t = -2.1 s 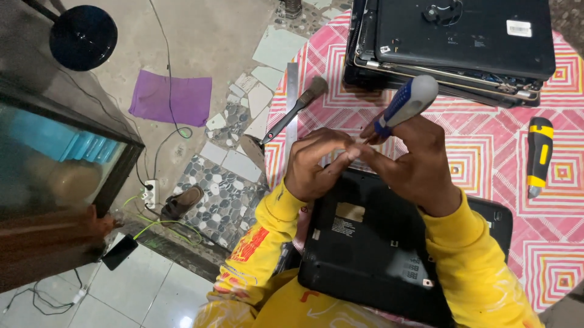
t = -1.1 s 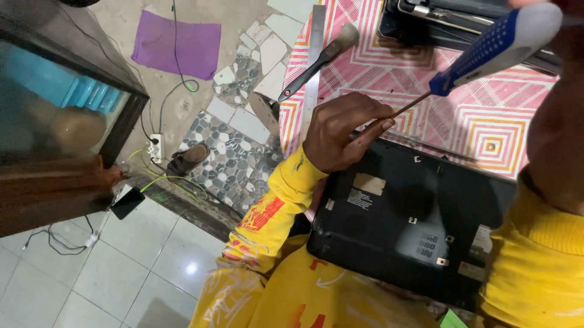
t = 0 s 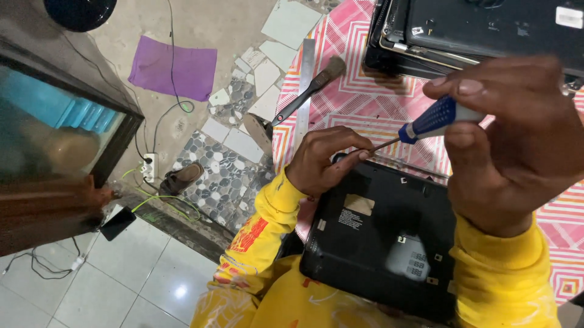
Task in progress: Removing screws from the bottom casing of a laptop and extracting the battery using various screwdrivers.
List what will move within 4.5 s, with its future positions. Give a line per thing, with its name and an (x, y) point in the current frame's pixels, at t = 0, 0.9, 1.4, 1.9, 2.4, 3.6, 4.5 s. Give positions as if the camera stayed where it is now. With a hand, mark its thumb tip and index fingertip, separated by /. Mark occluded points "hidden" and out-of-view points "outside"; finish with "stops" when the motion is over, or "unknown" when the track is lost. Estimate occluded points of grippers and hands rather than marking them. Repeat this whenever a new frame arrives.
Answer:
long screwdriver with blue and white handle: (415, 130) (486, 272) (503, 306) (501, 284) (497, 285) (509, 285) (467, 288)
black laptop with stickers on its underside: (401, 239) (426, 253) (436, 240) (431, 228) (430, 225) (450, 228) (450, 228)
left hand: (367, 153)/(371, 152) (335, 292)/(326, 221) (342, 276)/(337, 218) (322, 220)/(316, 194) (261, 174)/(260, 178) (281, 164)/(281, 174) (307, 155)/(307, 148)

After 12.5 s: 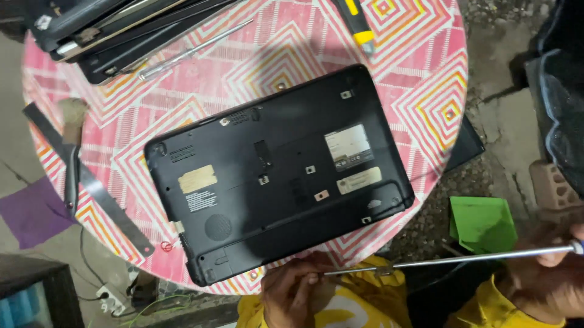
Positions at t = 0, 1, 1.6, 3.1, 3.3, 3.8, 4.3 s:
long screwdriver with blue and white handle: (493, 256) (533, 268) (508, 256) (361, 200) (357, 215) (352, 234) (344, 239)
left hand: (314, 273)/(320, 271) (373, 246)/(374, 254) (369, 252)/(369, 246) (249, 260)/(241, 243) (247, 264)/(237, 249) (248, 270)/(238, 251) (250, 272)/(237, 253)
right hand: (539, 235)/(550, 232) (552, 284)/(526, 271) (473, 265)/(455, 260) (356, 198)/(362, 198) (342, 207)/(348, 216) (323, 236)/(325, 232) (298, 232)/(301, 229)

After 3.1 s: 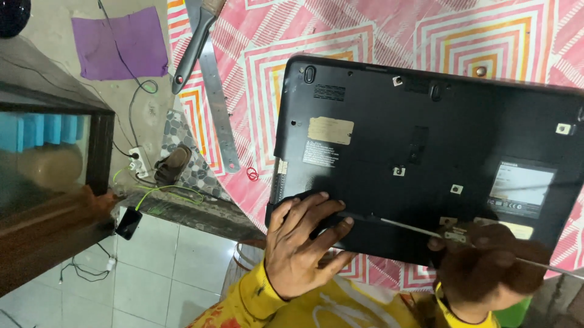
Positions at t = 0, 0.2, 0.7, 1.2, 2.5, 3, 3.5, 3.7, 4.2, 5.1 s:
long screwdriver with blue and white handle: (502, 254) (503, 275) (505, 301) (499, 305) (557, 325) outside outside outside (501, 308) (504, 315)
left hand: (353, 249)/(349, 225) (351, 252)/(344, 230) (345, 256)/(341, 231) (344, 258)/(340, 232) (384, 267)/(381, 263) (384, 262)/(372, 261) (344, 243)/(341, 212) (336, 235)/(335, 211) stops
right hand: (503, 252)/(498, 249) (491, 257)/(481, 265) (458, 278)/(453, 269) (432, 258)/(427, 251) (517, 303)/(509, 300) (491, 324)/outside (480, 316)/(488, 320) (456, 282)/outside (443, 272)/(446, 276) (429, 256)/(420, 252)

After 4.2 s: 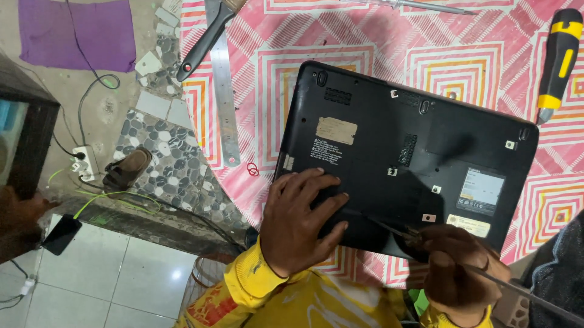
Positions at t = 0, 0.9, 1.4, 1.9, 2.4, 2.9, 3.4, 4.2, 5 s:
long screwdriver with blue and white handle: (493, 278) (493, 286) (513, 301) (549, 291) (538, 270) outside outside (582, 308) outside
left hand: (345, 220)/(345, 199) (347, 221)/(347, 201) (349, 227)/(354, 207) outside/(537, 318) outside/(532, 316) outside/(562, 324) outside outside/(582, 317) outside/(566, 322)
right hand: (444, 253)/(443, 258) (428, 242)/(419, 240) (413, 242)/(411, 248) (418, 257)/(424, 260) (404, 237)/(413, 243) outside outside outside outside

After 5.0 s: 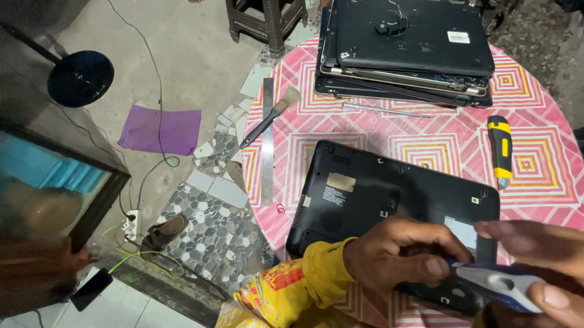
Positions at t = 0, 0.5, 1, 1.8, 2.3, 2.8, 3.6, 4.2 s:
long screwdriver with blue and white handle: (474, 275) (474, 267) (475, 272) (466, 267) (471, 251) (464, 250) stops
left hand: (444, 267)/(466, 261) (451, 276)/(465, 254) (445, 265)/(465, 260) (435, 262)/(454, 239) (444, 250)/(463, 241) (437, 246)/(455, 238) (442, 268)/(455, 239) (433, 249)/(450, 241)
right hand: (543, 284)/(502, 252) (508, 290)/(528, 263) (521, 302)/(517, 254) (499, 308)/(527, 275) (531, 283)/(539, 255) (528, 275)/(531, 252) (477, 256)/(539, 259) (489, 262)/(524, 257)

